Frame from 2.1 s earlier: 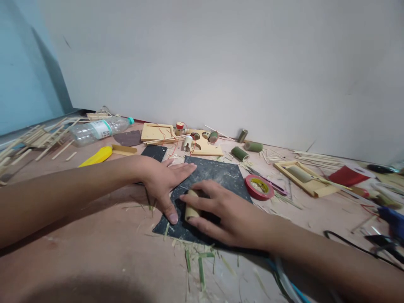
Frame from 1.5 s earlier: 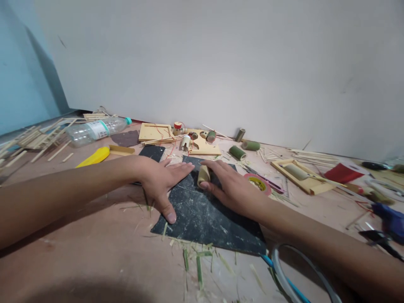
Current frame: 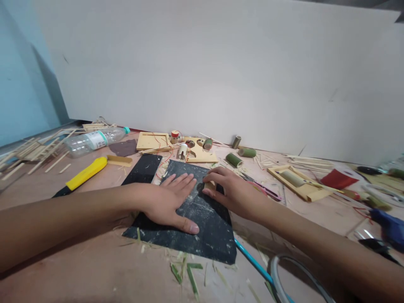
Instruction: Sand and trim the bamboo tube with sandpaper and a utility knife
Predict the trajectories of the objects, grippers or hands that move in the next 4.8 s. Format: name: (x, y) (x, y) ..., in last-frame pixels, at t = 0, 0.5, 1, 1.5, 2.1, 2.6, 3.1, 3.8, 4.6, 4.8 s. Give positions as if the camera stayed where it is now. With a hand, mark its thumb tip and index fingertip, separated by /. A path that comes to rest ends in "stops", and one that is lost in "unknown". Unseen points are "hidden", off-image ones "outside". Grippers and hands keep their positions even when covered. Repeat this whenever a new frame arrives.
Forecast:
pale shaved bamboo tube: (210, 186) (208, 188) (209, 188) (210, 185) (211, 182) (209, 187) (204, 184) (204, 184) (196, 218) (207, 186)
black sandpaper sheet: (188, 213) (190, 210) (186, 207) (187, 210) (188, 209) (179, 203) stops
blue pencil: (263, 270) (263, 270) (263, 270) (263, 270) (263, 270) (263, 270) (252, 257) (276, 227) (284, 251) (286, 258)
left hand: (201, 235)/(195, 180) (210, 235)/(201, 194) (209, 234)/(202, 195) (202, 195)/(189, 171) (203, 210)/(193, 174) (194, 210)/(187, 175) (195, 210)/(187, 174) (194, 210)/(187, 174) (182, 228)/(187, 174) (182, 227)/(187, 173)
right hand: (205, 189)/(202, 184) (205, 189)/(202, 188) (205, 191)/(200, 186) (206, 187)/(201, 183) (208, 187)/(204, 178) (204, 191)/(199, 185) (228, 225)/(243, 231) (247, 202)/(259, 210) (197, 218)/(197, 207) (202, 199)/(202, 193)

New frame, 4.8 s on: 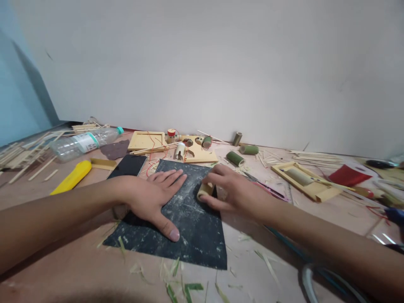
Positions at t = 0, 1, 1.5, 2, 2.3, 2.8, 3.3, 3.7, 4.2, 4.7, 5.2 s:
pale shaved bamboo tube: (206, 190) (207, 197) (199, 236) (211, 196) (211, 206) (209, 238) (206, 225) (201, 191) (198, 196) (181, 231) (200, 188)
left hand: (179, 240)/(185, 176) (176, 239)/(185, 177) (174, 242)/(186, 177) (171, 241)/(186, 177) (171, 242)/(185, 178) (170, 244)/(186, 178) (165, 246)/(186, 180) (167, 244)/(186, 179) (168, 246)/(187, 180) (154, 250)/(187, 179) (157, 250)/(186, 178)
right hand: (200, 207)/(200, 199) (200, 214)/(194, 204) (199, 234)/(191, 220) (202, 216)/(198, 206) (203, 226)/(206, 216) (206, 249)/(209, 234) (205, 237)/(208, 224) (196, 206)/(190, 195) (193, 214)/(187, 197) (187, 233)/(174, 212) (192, 215)/(183, 200)

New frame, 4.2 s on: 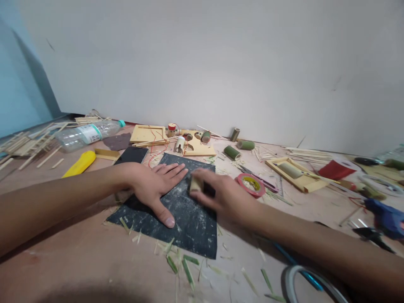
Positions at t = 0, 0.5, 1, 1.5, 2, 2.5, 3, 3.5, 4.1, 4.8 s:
pale shaved bamboo tube: (196, 184) (181, 213) (199, 177) (196, 188) (201, 168) (200, 170) (220, 191) (216, 206) (218, 207) (219, 195)
left hand: (169, 226)/(186, 170) (156, 229)/(186, 170) (159, 229)/(185, 169) (158, 230)/(186, 169) (157, 229)/(185, 170) (156, 231)/(185, 174) (158, 230)/(187, 169) (178, 244)/(196, 177) stops
right hand: (192, 198)/(186, 184) (186, 214)/(175, 196) (191, 199)/(183, 186) (196, 200)/(187, 191) (202, 176)/(194, 152) (212, 167)/(195, 159) (217, 200)/(209, 184) (216, 224)/(206, 210) (218, 230)/(214, 218) (214, 216)/(212, 205)

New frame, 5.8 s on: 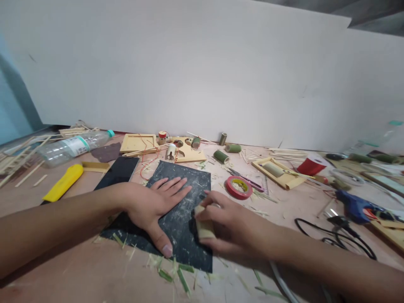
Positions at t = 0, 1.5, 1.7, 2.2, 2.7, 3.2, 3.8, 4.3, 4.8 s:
pale shaved bamboo tube: (204, 224) (192, 212) (202, 174) (190, 186) (204, 166) (205, 178) (208, 177) (230, 210) (225, 197)
black sandpaper sheet: (167, 212) (167, 212) (167, 212) (167, 205) (172, 221) (178, 230) (181, 225) (186, 222) (185, 229)
left hand: (168, 258)/(189, 186) (174, 243)/(185, 180) (174, 245)/(184, 178) (174, 247)/(183, 177) (186, 260)/(189, 180) (172, 256)/(178, 191) (157, 227)/(186, 191) (192, 239)/(186, 187) (176, 245)/(195, 193)
right hand: (204, 232)/(198, 218) (193, 211)/(191, 201) (195, 184)/(196, 179) (190, 185)/(189, 178) (199, 170)/(199, 164) (203, 184)/(200, 175) (205, 185)/(202, 175) (228, 215)/(223, 201) (226, 206)/(220, 191)

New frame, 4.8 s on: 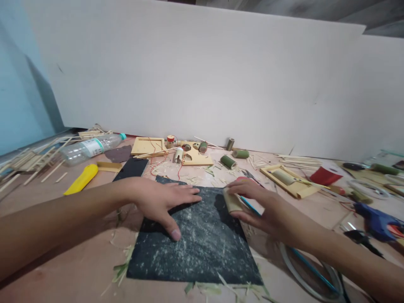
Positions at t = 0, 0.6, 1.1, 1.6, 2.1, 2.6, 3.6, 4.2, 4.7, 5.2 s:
pale shaved bamboo tube: (232, 201) (217, 225) (219, 208) (218, 203) (234, 198) (228, 218) (235, 205) (219, 211) (220, 212) (220, 202)
left hand: (184, 245)/(202, 196) (192, 258)/(201, 192) (192, 258)/(203, 194) (192, 258)/(202, 193) (192, 262)/(202, 194) stops
right hand: (234, 211)/(227, 195) (219, 223)/(209, 209) (219, 218)/(211, 211) (218, 214)/(208, 206) (233, 221)/(223, 215) (226, 232)/(215, 224) (244, 193)/(228, 196) (221, 225)/(210, 203) (219, 231)/(206, 214) (216, 224)/(205, 208)

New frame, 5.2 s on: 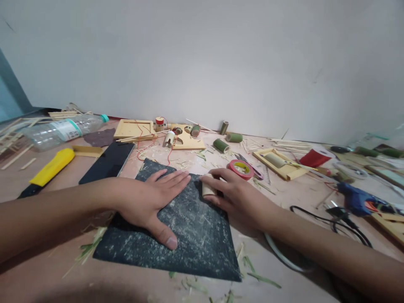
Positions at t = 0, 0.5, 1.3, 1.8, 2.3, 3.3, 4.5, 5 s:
pale shaved bamboo tube: (208, 187) (205, 188) (205, 198) (196, 214) (207, 179) (215, 190) (200, 215) (201, 215)
left hand: (175, 248)/(190, 179) (176, 248)/(188, 179) (176, 249)/(189, 180) (175, 250)/(187, 173) (176, 251)/(187, 173) (175, 249)/(189, 175) (104, 168)/(127, 152) (94, 159)/(88, 159)
right hand: (203, 209)/(192, 194) (202, 208)/(191, 195) (204, 207)/(193, 195) (198, 221)/(184, 208) (201, 202)/(189, 193) (214, 201)/(209, 179) (197, 235)/(197, 204) (197, 234)/(197, 203)

